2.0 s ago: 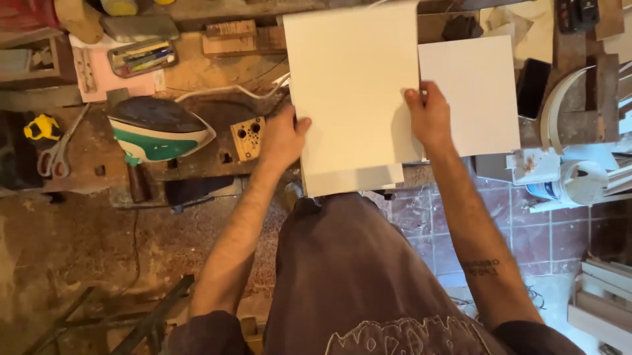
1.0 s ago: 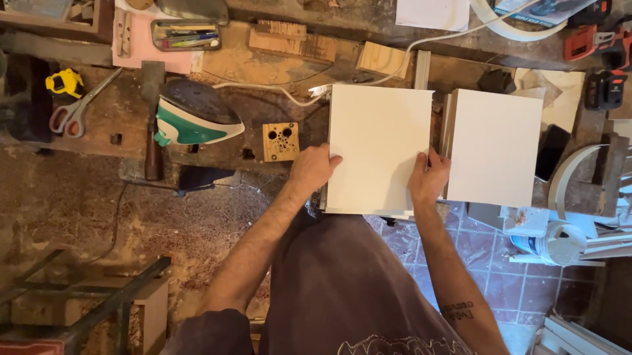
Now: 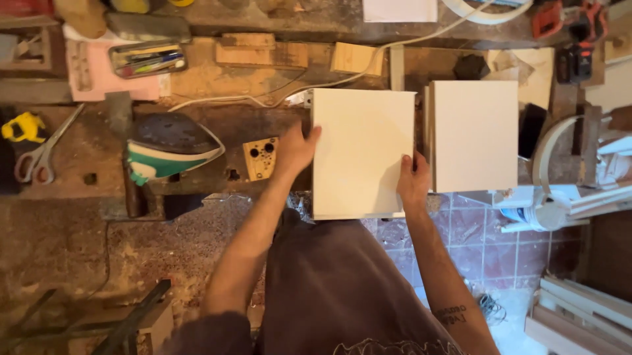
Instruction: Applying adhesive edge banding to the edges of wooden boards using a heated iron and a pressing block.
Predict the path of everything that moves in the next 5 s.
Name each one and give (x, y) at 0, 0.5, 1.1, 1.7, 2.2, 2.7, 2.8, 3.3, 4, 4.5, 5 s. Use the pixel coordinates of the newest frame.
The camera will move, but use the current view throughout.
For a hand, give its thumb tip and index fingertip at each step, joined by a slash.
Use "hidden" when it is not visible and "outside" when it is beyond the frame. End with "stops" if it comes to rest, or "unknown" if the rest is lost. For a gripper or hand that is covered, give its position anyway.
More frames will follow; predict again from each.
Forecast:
white board with banded edge: (361, 153) (363, 150) (380, 147) (380, 162) stops
white board with raw MDF edge: (476, 135) (476, 135) (476, 135) (480, 129) (529, 127) (532, 157) (505, 163) (429, 158) (426, 153) (419, 160) (457, 162)
white edge banding strip: (543, 148) (543, 148) (543, 148) (543, 148) (543, 148) hidden hidden hidden (550, 148) (554, 149) (620, 92)
left hand: (319, 128)/(307, 124) (350, 157)/(329, 146) (358, 155)/(328, 132) (483, 179)/(445, 151) (515, 178)/(504, 147) (460, 193)/(488, 169) (433, 183)/(449, 166) (370, 159)/(363, 135) (408, 162)/(404, 129) (414, 162)/(402, 125) (439, 162)/(433, 129)
right hand: (407, 155)/(411, 152) (399, 152)/(410, 151) (478, 151)/(473, 147) (504, 150)/(513, 150) (552, 150)/(559, 153) (621, 157)/(590, 145) (585, 158)/(544, 175) (516, 131)/(487, 166) (576, 194)/(570, 192) (573, 177)/(568, 178) outside

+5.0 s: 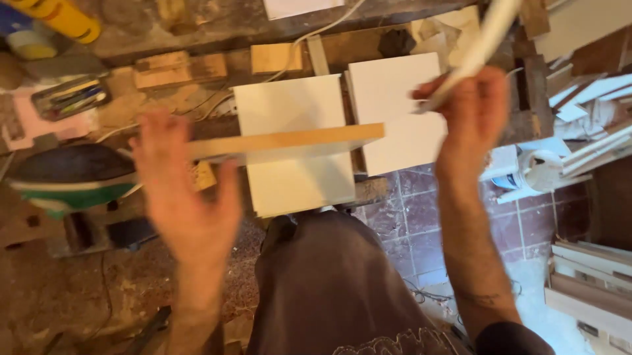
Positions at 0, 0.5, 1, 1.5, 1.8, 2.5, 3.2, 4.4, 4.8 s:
white board with raw MDF edge: (276, 148) (268, 164) (237, 164) (251, 161) (240, 167) (244, 164) (247, 170) (260, 162) (257, 166)
white edge banding strip: (486, 41) (310, 47) (282, 46) (245, 138) (211, 161) (217, 154) (221, 165) (246, 157) (240, 156)
left hand: (227, 152)/(177, 120) (208, 187)/(191, 143) (176, 185)/(139, 138) (196, 162)/(126, 104) (194, 162)/(129, 109) (179, 158)/(165, 135) (180, 168)/(173, 144) (188, 164)/(175, 143) (181, 166)/(158, 137)
right hand: (464, 76)/(455, 75) (333, 107)/(342, 105) (336, 86)/(340, 85) (333, 123)/(328, 126) (325, 129)/(318, 133) (318, 124)/(307, 122) (273, 159)/(263, 148) (276, 154)/(269, 158) (278, 149)/(270, 152)

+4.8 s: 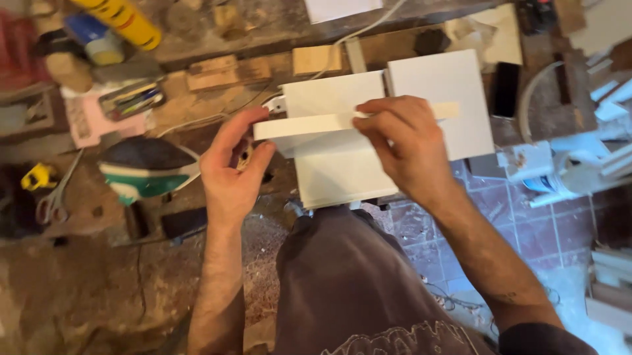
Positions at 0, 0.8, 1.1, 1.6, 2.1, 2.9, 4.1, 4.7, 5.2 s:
white board with raw MDF edge: (346, 138) (332, 144) (346, 141) (360, 147) (376, 147) (410, 137) hidden hidden hidden
white edge banding strip: (348, 121) (344, 122) (351, 123) (359, 129) (368, 128) (430, 118) (475, 106) stops
green and white clothes iron: (146, 170) (146, 169) (145, 158) (195, 134) (239, 125) (326, 111) (386, 83) (395, 71) (394, 75)
left hand: (273, 142)/(258, 114) (148, 193)/(123, 183) (143, 172)/(114, 163) (223, 140)/(203, 86) (272, 141)/(257, 96) (350, 127)/(339, 84) (425, 107)/(426, 41) (444, 96)/(435, 39) (425, 109)/(424, 46)
right hand: (362, 123)/(357, 126) (353, 123)/(358, 129) (358, 126)/(360, 129) (368, 135)/(368, 132) (375, 136)/(379, 134) (452, 121)/(466, 123) unknown

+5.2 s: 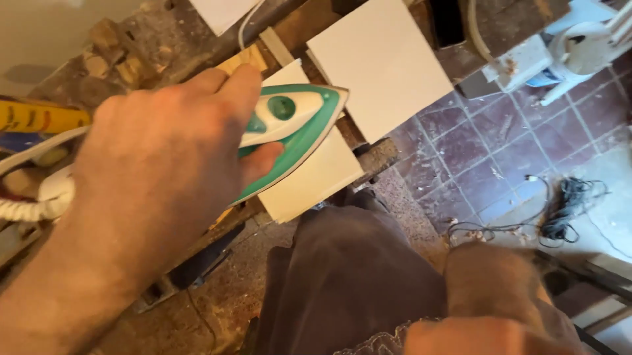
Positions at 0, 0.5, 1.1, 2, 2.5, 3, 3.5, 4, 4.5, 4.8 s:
white board with raw MDF edge: hidden hidden (338, 166) (325, 174) (317, 178) (285, 162) (289, 160) stops
green and white clothes iron: (222, 146) (239, 163) (255, 155) (249, 155) (217, 181) (113, 240) (114, 236) (115, 238) (115, 239) (130, 230)
left hand: (277, 161)/(232, 108) (313, 166)/(268, 101) (315, 153)/(280, 118) (305, 144)/(290, 107) (266, 172)/(256, 129) (175, 227)/(122, 187) (178, 224)/(118, 195) (184, 225)/(127, 198) (185, 221)/(126, 196) (200, 217)/(143, 188)
right hand: (522, 155)/(483, 229) (407, 177)/(409, 177) (351, 139)/(347, 146) (346, 135)/(348, 149) (339, 136)/(343, 142) (336, 134)/(339, 126) (336, 133)/(340, 127) (338, 131)/(341, 124) (338, 130)/(340, 130) (337, 134)/(341, 131)

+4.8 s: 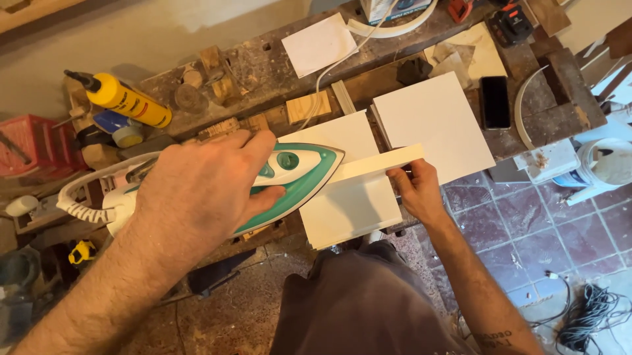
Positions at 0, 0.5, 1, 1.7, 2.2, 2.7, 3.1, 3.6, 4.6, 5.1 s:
white board with raw MDF edge: (342, 182) (372, 191) hidden hidden hidden hidden hidden hidden hidden (376, 192)
green and white clothes iron: (235, 189) (325, 168) (384, 152) (382, 155) (384, 159) (381, 159) (380, 159) (381, 157) (378, 158) (327, 174)
left hand: (288, 195)/(255, 161) (375, 178)/(357, 138) (432, 163)/(415, 125) (435, 174)/(420, 132) (433, 170)/(421, 126) (430, 170)/(418, 130) (431, 167)/(422, 125) (434, 165)/(420, 124) (428, 168)/(416, 130) (389, 184)/(365, 135)
right hand: (390, 170)/(392, 169) (391, 172)/(387, 163) (401, 171)/(386, 166) (405, 174)/(392, 173) (405, 180)/(398, 189) (404, 180)/(398, 189) (404, 180)/(400, 189) (404, 181)/(401, 190) (404, 181)/(398, 190) (393, 173)/(390, 163)

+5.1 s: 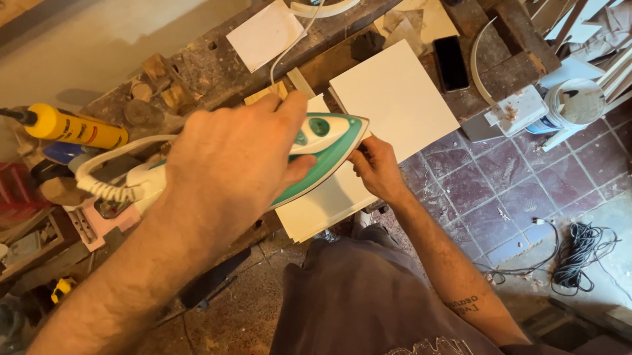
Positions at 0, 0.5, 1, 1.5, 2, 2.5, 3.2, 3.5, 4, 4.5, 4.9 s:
white board with raw MDF edge: (334, 173) (308, 169) (308, 170) (306, 167) (303, 171) (304, 170) (322, 162) hidden hidden hidden hidden
green and white clothes iron: (259, 166) (179, 199) (179, 198) (178, 199) (177, 201) (181, 200) (212, 180) (261, 150) (317, 119) stops
left hand: (323, 163)/(292, 117) (242, 193)/(199, 146) (241, 188)/(200, 131) (241, 192)/(199, 160) (237, 186)/(198, 148) (240, 192)/(197, 162) (273, 175)/(238, 138) (325, 150)/(295, 113) (373, 119)/(356, 75) (366, 121)/(361, 85) (369, 123)/(362, 84)
right hand: (345, 150)/(342, 141) (344, 149)/(345, 146) (344, 149)/(347, 147) (344, 147)/(345, 145) (344, 149)/(345, 148) (345, 149)/(344, 148) (344, 148)/(341, 143) (344, 147)/(340, 137) (360, 151)/(353, 163) stops

